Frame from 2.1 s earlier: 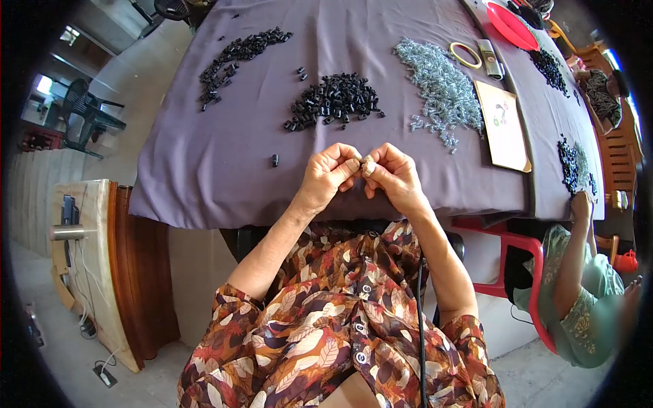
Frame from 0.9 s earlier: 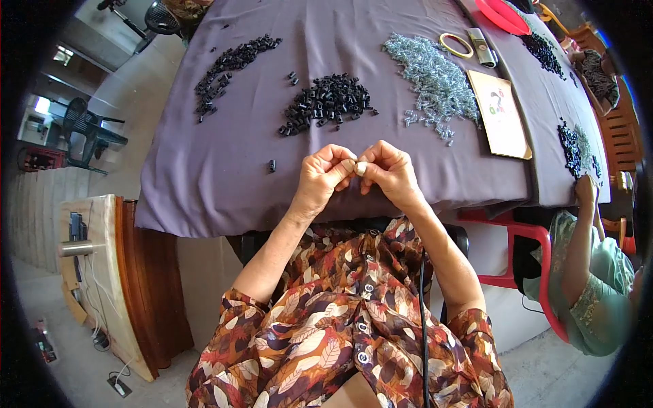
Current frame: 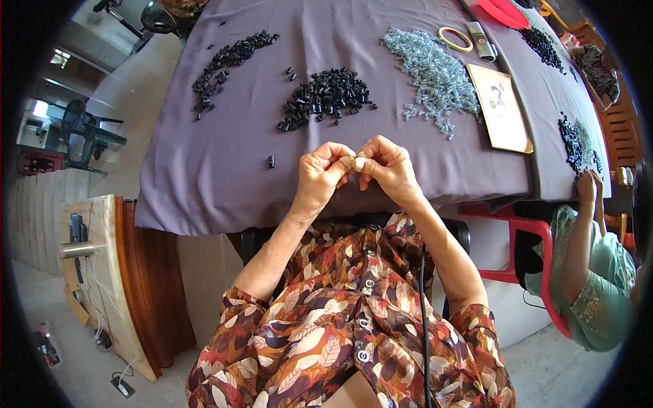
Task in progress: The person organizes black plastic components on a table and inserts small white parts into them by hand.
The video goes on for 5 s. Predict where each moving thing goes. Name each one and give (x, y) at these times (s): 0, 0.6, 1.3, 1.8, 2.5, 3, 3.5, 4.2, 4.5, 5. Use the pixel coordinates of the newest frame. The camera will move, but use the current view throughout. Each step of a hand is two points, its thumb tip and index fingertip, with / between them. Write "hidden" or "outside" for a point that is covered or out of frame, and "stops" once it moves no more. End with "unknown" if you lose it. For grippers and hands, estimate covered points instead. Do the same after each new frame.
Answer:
small black plastic component: (354, 162) (357, 161) (352, 160) (353, 154) (354, 152) (348, 147) (348, 148) (353, 153) (356, 155) (356, 158)
left hand: (351, 156)/(352, 158) (354, 155)/(355, 157) (348, 151)/(351, 154) (346, 151)/(348, 150) (345, 155)/(346, 145) (342, 150)/(344, 145) (346, 151)/(348, 143) (349, 156)/(352, 150) (353, 159)/(355, 153) (355, 161)/(355, 156)
right hand: (356, 159)/(363, 162) (358, 160)/(366, 161) (354, 162)/(359, 160) (358, 157)/(359, 154) (361, 147)/(363, 148) (352, 124)/(348, 117) (350, 119)/(352, 116) (362, 153)/(369, 153) stops

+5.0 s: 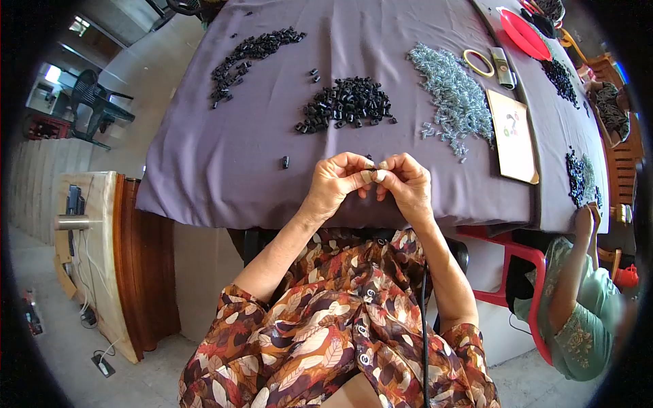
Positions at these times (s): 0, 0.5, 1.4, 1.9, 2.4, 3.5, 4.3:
left hand: (371, 173)/(372, 168) (372, 176)/(373, 174) (374, 176)/(374, 171) (375, 177)/(375, 178) (376, 182)/(374, 184) (366, 162)/(369, 164) (371, 170)/(376, 167)
right hand: (378, 170)/(382, 171) (378, 178)/(385, 179) (380, 176)/(388, 180) (379, 179)/(388, 182) (376, 180)/(386, 183) (372, 178)/(372, 169) (368, 187)/(369, 168)

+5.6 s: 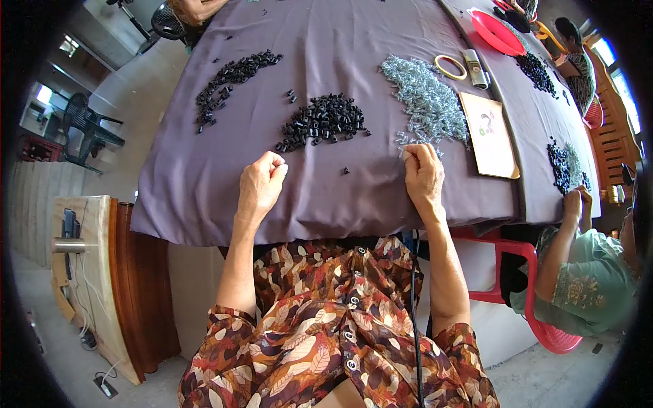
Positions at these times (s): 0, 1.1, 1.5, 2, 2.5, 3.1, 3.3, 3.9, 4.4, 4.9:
small black plastic component: hidden (271, 168) (261, 167) (258, 177) stops
small translucent white insert: hidden hidden hidden hidden hidden hidden (374, 161) (354, 177) (346, 180) (346, 184)
left hand: (283, 165)/(280, 166) (280, 169)/(267, 166) (272, 164)/(266, 163) (321, 145)/(315, 139) (323, 139)/(316, 140) (333, 173)/(334, 172) (337, 178)/(338, 175) (346, 183)/(349, 174) (339, 174)/(341, 174) (339, 174)/(342, 177)
right hand: (409, 155)/(409, 152) (401, 157)/(400, 154) (402, 156)/(406, 153) (400, 157)/(402, 156) (404, 157)/(405, 151) (402, 159)/(403, 158) (380, 168)/(379, 163) (361, 179)/(361, 173) (353, 184)/(355, 178) (352, 190)/(353, 181)

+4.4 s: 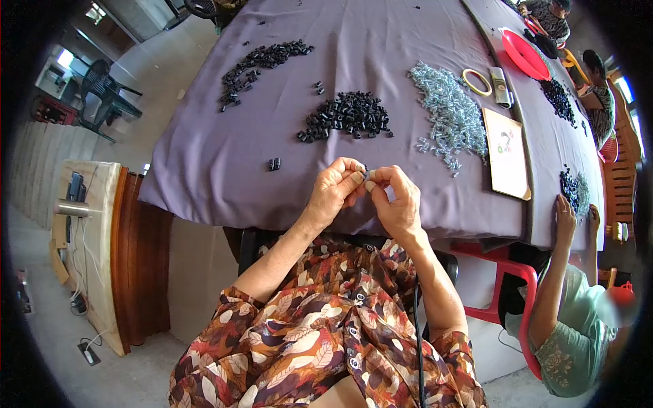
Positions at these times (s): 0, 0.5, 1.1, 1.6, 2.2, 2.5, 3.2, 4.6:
right hand: (374, 184)/(377, 178) (371, 189)/(374, 180) (373, 187)/(374, 179) (369, 182)/(371, 176) (370, 183)/(370, 177) (370, 182)/(371, 177) (388, 136)/(395, 134) (374, 175)/(378, 181)

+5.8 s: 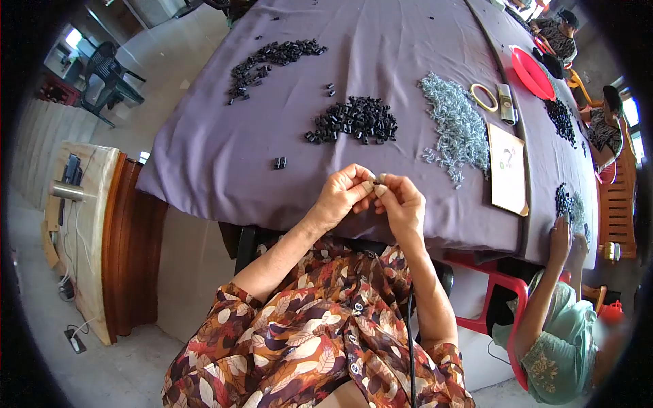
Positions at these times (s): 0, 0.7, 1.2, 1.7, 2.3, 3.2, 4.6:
small black plastic component: (375, 183) (374, 184) (377, 188) (375, 188) (377, 192) (377, 192) (338, 173)
left hand: (372, 181)/(372, 182) (370, 181)/(373, 180) (374, 184)/(374, 186) (373, 183)/(374, 186) (375, 188)/(374, 190) (375, 188)/(373, 189) (340, 176)/(334, 174)
right hand: (381, 185)/(380, 180) (387, 185)/(384, 183) (384, 185)/(384, 187) (382, 185)/(384, 191) (381, 190)/(383, 196) (376, 189)/(386, 195) (426, 179)/(431, 169)

